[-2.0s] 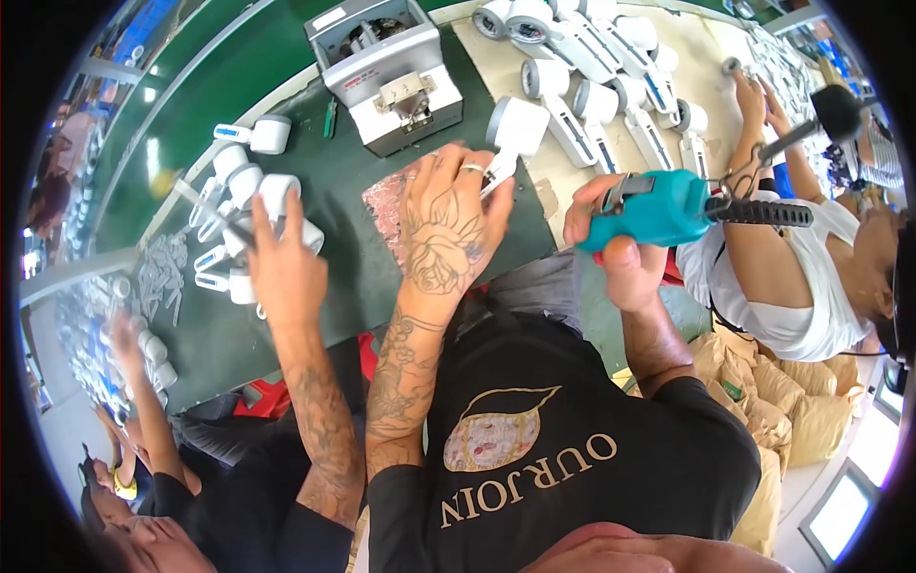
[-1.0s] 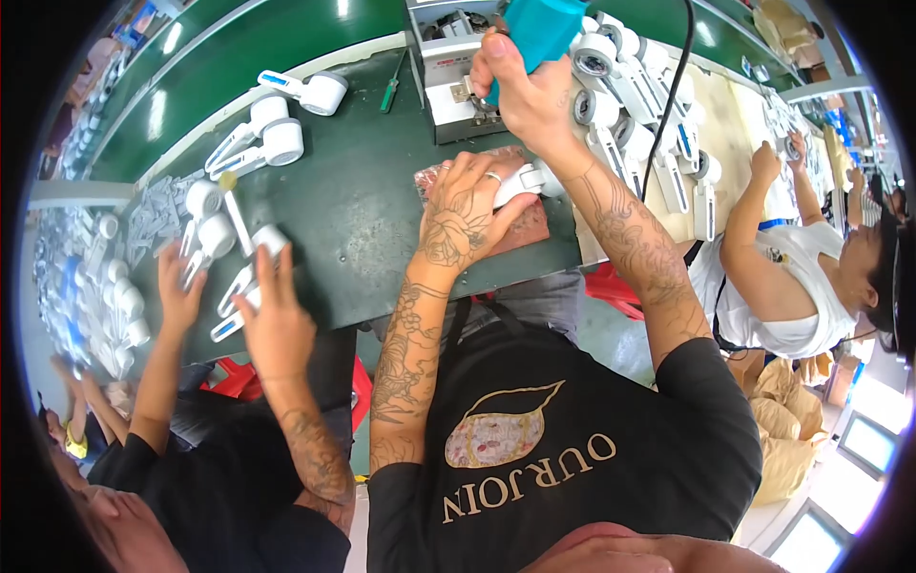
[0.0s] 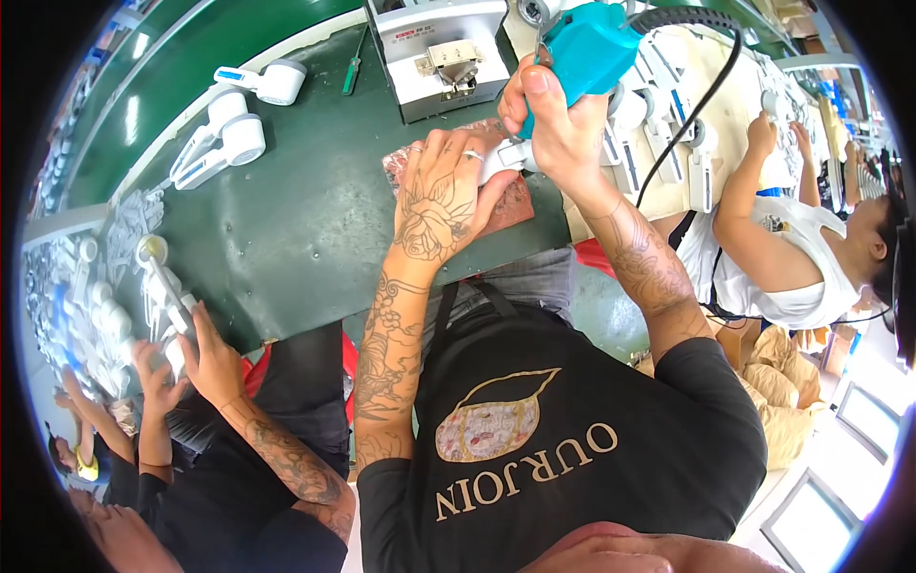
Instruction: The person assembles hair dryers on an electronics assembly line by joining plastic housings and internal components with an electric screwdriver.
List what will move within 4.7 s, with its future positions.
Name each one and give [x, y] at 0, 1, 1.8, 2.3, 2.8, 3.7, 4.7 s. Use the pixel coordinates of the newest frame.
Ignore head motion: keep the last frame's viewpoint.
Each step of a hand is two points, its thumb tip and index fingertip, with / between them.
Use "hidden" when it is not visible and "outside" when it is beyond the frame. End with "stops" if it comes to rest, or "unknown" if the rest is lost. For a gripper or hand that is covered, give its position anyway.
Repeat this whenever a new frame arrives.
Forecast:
teal electric screwdriver: [580, 60] [615, 73] [593, 92] [708, 245] [708, 276] outside [580, 63]
white hair dryer: [504, 158] [501, 159] [499, 165] [241, 212] [197, 245] stops
white hair dryer: [590, 103] [590, 103] [590, 103] [590, 103] [582, 106] [510, 166] [506, 164]
left hand: [512, 178]/[486, 148] [500, 174]/[493, 144] [497, 183]/[496, 155] [291, 209]/[271, 187] [596, 120]/[548, 101] [507, 177]/[494, 148] [516, 183]/[489, 152]
right hand: [518, 71]/[522, 87] [567, 72]/[533, 72] [547, 113]/[531, 116] [688, 284]/[630, 219] [683, 313]/[634, 242] outside/[458, 7] [522, 73]/[514, 79]

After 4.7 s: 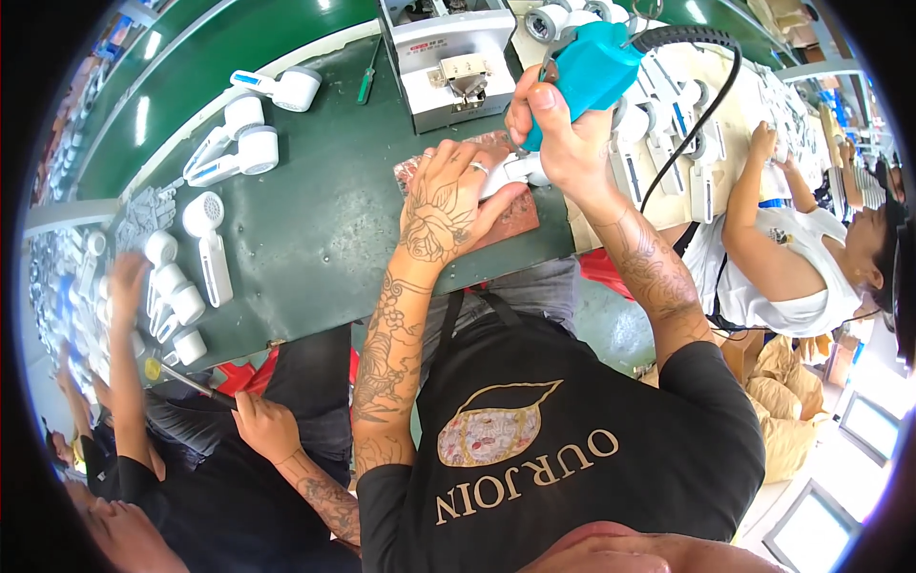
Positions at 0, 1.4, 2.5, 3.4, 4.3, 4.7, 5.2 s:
teal electric screwdriver: [584, 74] [630, 102] [718, 244] [694, 210] [519, 10] [599, 64] [585, 79]
white hair dryer: [512, 172] [511, 169] [285, 200] [254, 210] stops
white hair dryer: [628, 140] [628, 140] [628, 140] [584, 164] [515, 175] stops
left hand: [522, 192]/[496, 161] [503, 183]/[499, 154] [274, 218]/[267, 195] [559, 179]/[547, 158] [522, 195]/[506, 161] stops
right hand: [529, 84]/[522, 90] [577, 104]/[548, 100] [713, 272]/[658, 213] [684, 231]/[639, 177] [465, 20]/[461, 34] [549, 72]/[524, 75] [531, 99]/[524, 106]

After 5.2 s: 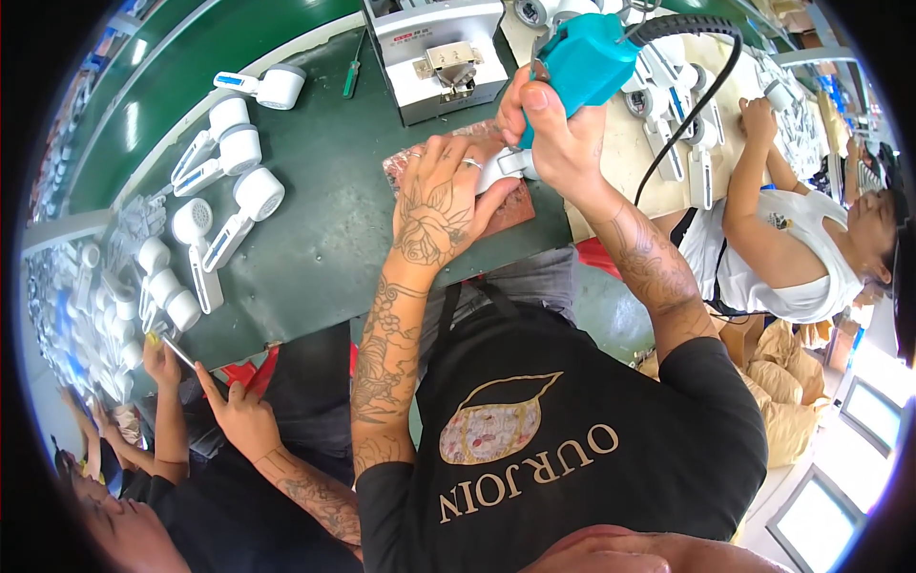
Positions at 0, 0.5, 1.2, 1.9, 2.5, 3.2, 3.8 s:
teal electric screwdriver: [578, 67] outside [631, 96] [605, 113] [714, 254] [724, 280] [695, 237]
white hair dryer: [502, 166] [505, 170] [511, 167] [501, 171] [278, 232] [267, 244] [267, 244]
white hair dryer: hidden hidden hidden hidden [600, 133] [588, 119] [551, 165]
left hand: [513, 187]/[492, 151] [496, 192]/[492, 148] [498, 177]/[500, 149] [495, 177]/[492, 149] [282, 245]/[259, 225] [594, 134]/[575, 134] [527, 187]/[521, 162]
right hand: [522, 90]/[515, 97] outside/[471, 11] [588, 103]/[543, 87] [556, 139]/[535, 126] [705, 299]/[643, 230] [702, 312]/[651, 260] [684, 248]/[638, 216]

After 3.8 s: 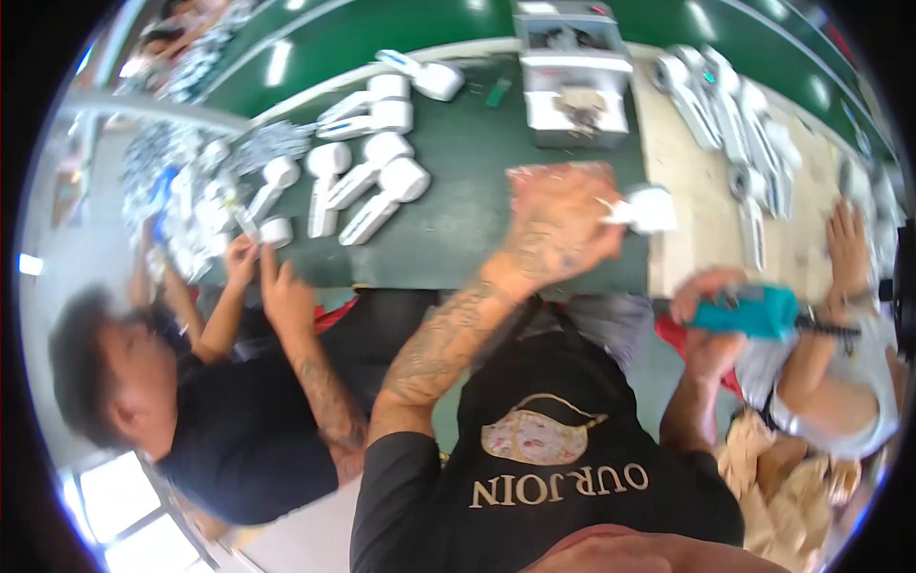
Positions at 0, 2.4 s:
teal electric screwdriver: [744, 311] [667, 126]
white hair dryer: [630, 211] [593, 208]
left hand: [612, 229]/[612, 206] [598, 225]/[584, 191]
right hand: [730, 317]/[700, 280] [619, 126]/[611, 133]

